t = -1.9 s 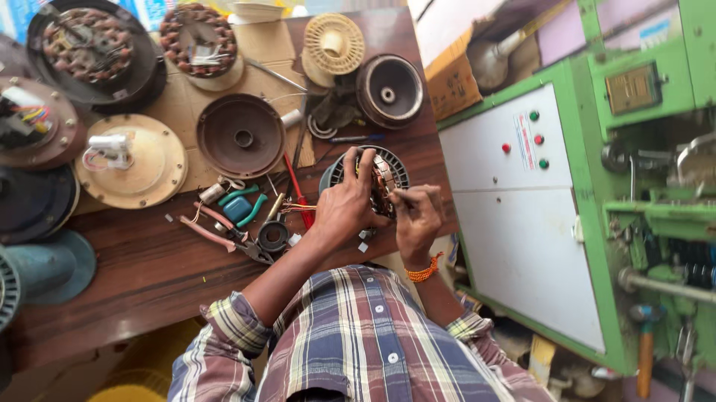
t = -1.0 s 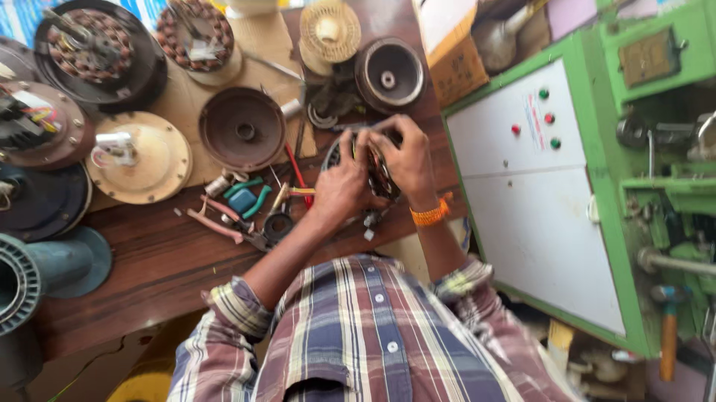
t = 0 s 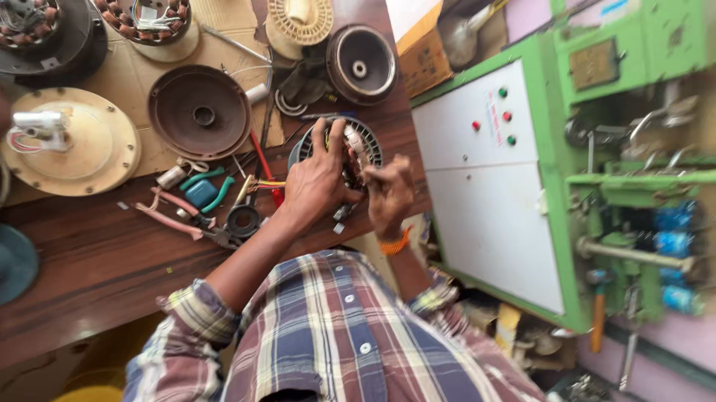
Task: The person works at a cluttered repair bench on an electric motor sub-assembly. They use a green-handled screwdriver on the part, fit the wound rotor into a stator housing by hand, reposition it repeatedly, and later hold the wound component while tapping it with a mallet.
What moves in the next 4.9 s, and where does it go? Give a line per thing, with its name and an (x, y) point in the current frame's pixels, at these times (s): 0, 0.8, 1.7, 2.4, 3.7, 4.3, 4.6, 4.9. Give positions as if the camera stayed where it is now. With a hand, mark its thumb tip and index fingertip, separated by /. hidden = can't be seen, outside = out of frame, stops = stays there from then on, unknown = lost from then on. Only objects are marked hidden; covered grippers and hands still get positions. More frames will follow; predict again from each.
copper-wound motor stator with shaft: (352, 157) (349, 160) (344, 165) (318, 177) (333, 173) stops
small piece of brown sandpaper: (374, 176) (370, 176) (381, 189) (381, 201) (357, 182) (357, 183) (347, 154) (351, 167)
left hand: (359, 197)/(337, 121) (350, 200)/(329, 121) (347, 206)/(326, 124) (328, 213)/(309, 142) (339, 215)/(317, 135) (341, 221)/(323, 141) (341, 213)/(321, 134) (339, 217)/(315, 135)
right hand: (364, 148)/(369, 152) (363, 149)/(370, 149) (372, 177)/(380, 179) (384, 198)/(380, 191) (340, 170)/(352, 174) (343, 172)/(352, 174) (331, 170)/(341, 170) (330, 163)/(340, 162)

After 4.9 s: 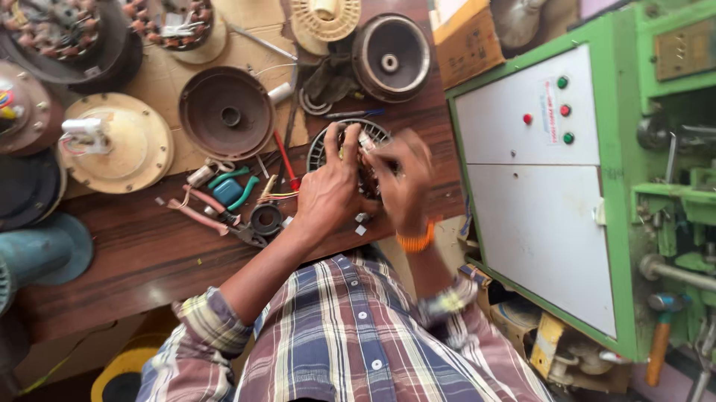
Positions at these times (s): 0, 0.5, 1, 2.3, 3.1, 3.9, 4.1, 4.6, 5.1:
copper-wound motor stator with shaft: (368, 168) (371, 168) (379, 162) (387, 145) (375, 141) (382, 153) (384, 156) (383, 153) (367, 152)
small piece of brown sandpaper: (386, 161) (387, 148) (404, 179) (404, 178) (400, 155) (401, 179) (393, 125) (396, 123) (394, 176)
left hand: (373, 210)/(351, 126) (376, 207)/(355, 125) (383, 203)/(364, 120) (387, 190)/(368, 105) (376, 182)/(361, 99) (383, 198)/(369, 114) (391, 193)/(373, 113) (389, 189)/(374, 105) (368, 195)/(353, 112)
right hand: (365, 155)/(375, 156) (373, 163)/(381, 162) (389, 159)/(398, 161) (397, 153)/(404, 157) (385, 136)/(395, 138) (395, 146)/(403, 151) (381, 139)/(390, 138) (382, 135)/(390, 136) (388, 146)/(394, 149)

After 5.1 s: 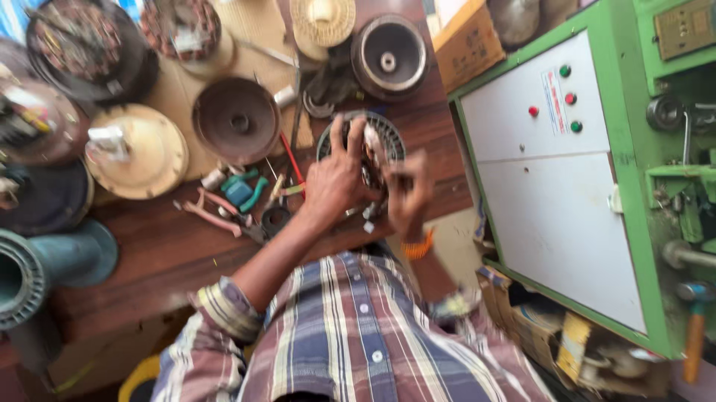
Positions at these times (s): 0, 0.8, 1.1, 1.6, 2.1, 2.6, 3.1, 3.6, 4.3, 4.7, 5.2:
copper-wound motor stator with shaft: (373, 156) (370, 157) (384, 155) (395, 148) (389, 142) (387, 146) (394, 145) (408, 141) (411, 144) (386, 144) (354, 142)
small piece of brown sandpaper: (398, 176) (398, 174) (402, 153) (410, 178) (407, 168) (406, 132) (406, 115) (428, 160) (425, 142) (453, 173) (427, 137)
left hand: (376, 199)/(356, 119) (375, 194)/(350, 118) (384, 193)/(371, 114) (397, 191)/(377, 106) (392, 189)/(368, 102) (389, 192)/(370, 105) (396, 187)/(381, 103) (409, 186)/(395, 103) (415, 188)/(403, 101) (400, 189)/(373, 98) (381, 188)/(360, 146)
right hand: (390, 148)/(396, 151) (389, 145)/(395, 148) (388, 147)/(401, 147) (406, 154)/(414, 157) (401, 141)/(411, 142) (387, 137)/(394, 133) (392, 131)/(399, 128) (426, 132)/(433, 131) (419, 134)/(424, 132) (435, 149)/(439, 150) (485, 69)/(453, 78)

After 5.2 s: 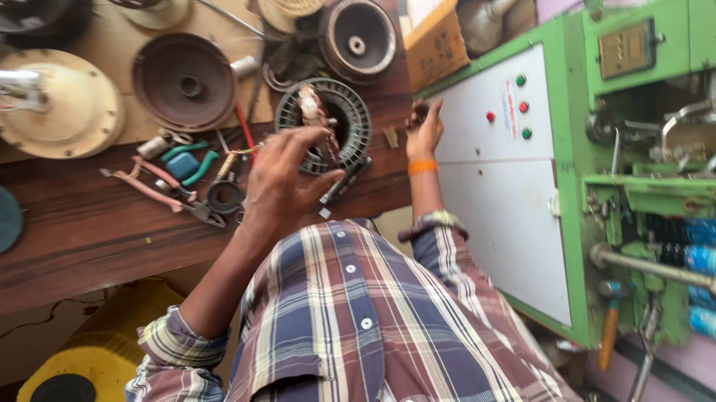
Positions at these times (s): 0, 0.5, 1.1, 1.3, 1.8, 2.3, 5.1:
left hand: (343, 175)/(324, 128) (457, 211)/(473, 190) (462, 264)/(481, 254) (458, 258)/(483, 236) (515, 259)/(544, 244) (506, 218)/(535, 199) unknown
right hand: (452, 69)/(421, 75) (512, 90)/(480, 80) (527, 123)/(499, 111) (551, 110)/(519, 96) (570, 3)/(536, 24) outside (364, 151)/(359, 155)

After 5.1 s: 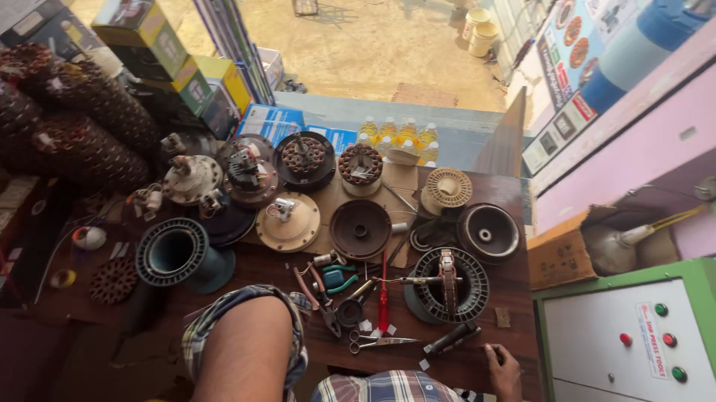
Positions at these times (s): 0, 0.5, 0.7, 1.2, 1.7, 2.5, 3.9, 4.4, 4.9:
copper-wound motor stator with shaft: (447, 280) (447, 280) (447, 280) (447, 280) (447, 280) (431, 288) (434, 250) (442, 267) (444, 277)
bolt-shaped steel tube tool: (451, 338) (451, 338) (451, 338) (452, 342) (441, 344) (519, 365) (526, 318) (550, 321) (570, 332)
right hand: (478, 327)/(472, 330) (477, 341)/(478, 342) (477, 343)/(477, 343) (455, 347)/(458, 334) (443, 346)/(430, 318) (496, 354)/(496, 342) (477, 308)/(514, 291) (497, 314)/(552, 295) (512, 330)/(550, 308)

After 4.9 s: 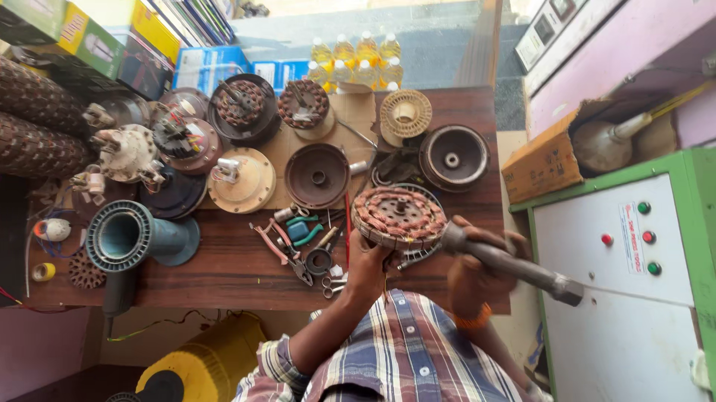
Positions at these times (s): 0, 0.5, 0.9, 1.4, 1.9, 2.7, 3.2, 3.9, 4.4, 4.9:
copper-wound motor stator with shaft: (398, 214) (403, 237) (399, 235) (400, 244) (420, 257) (439, 283) (465, 257) (453, 218) (423, 184) (406, 178)
bolt-shaped steel tube tool: (511, 264) (531, 249) (522, 239) (510, 226) (503, 210) (477, 191) (500, 201) (510, 225) (491, 232) (491, 233)
left hand: (392, 232)/(391, 229) (383, 253)/(393, 227) (378, 244)/(403, 230) (370, 248)/(405, 236) (399, 278)/(419, 216) (422, 285)/(423, 275) (442, 267)/(440, 256) (434, 228)/(429, 220) (415, 198)/(409, 191) (395, 186)/(398, 185)
right hand: (474, 257)/(515, 229) (504, 255)/(532, 222) (503, 247)/(524, 212) (502, 238)/(512, 201) (506, 224)/(493, 193) (481, 208)/(465, 173) (479, 229)/(490, 192) (475, 231)/(485, 219) (459, 222)/(488, 214) (455, 205)/(480, 198)

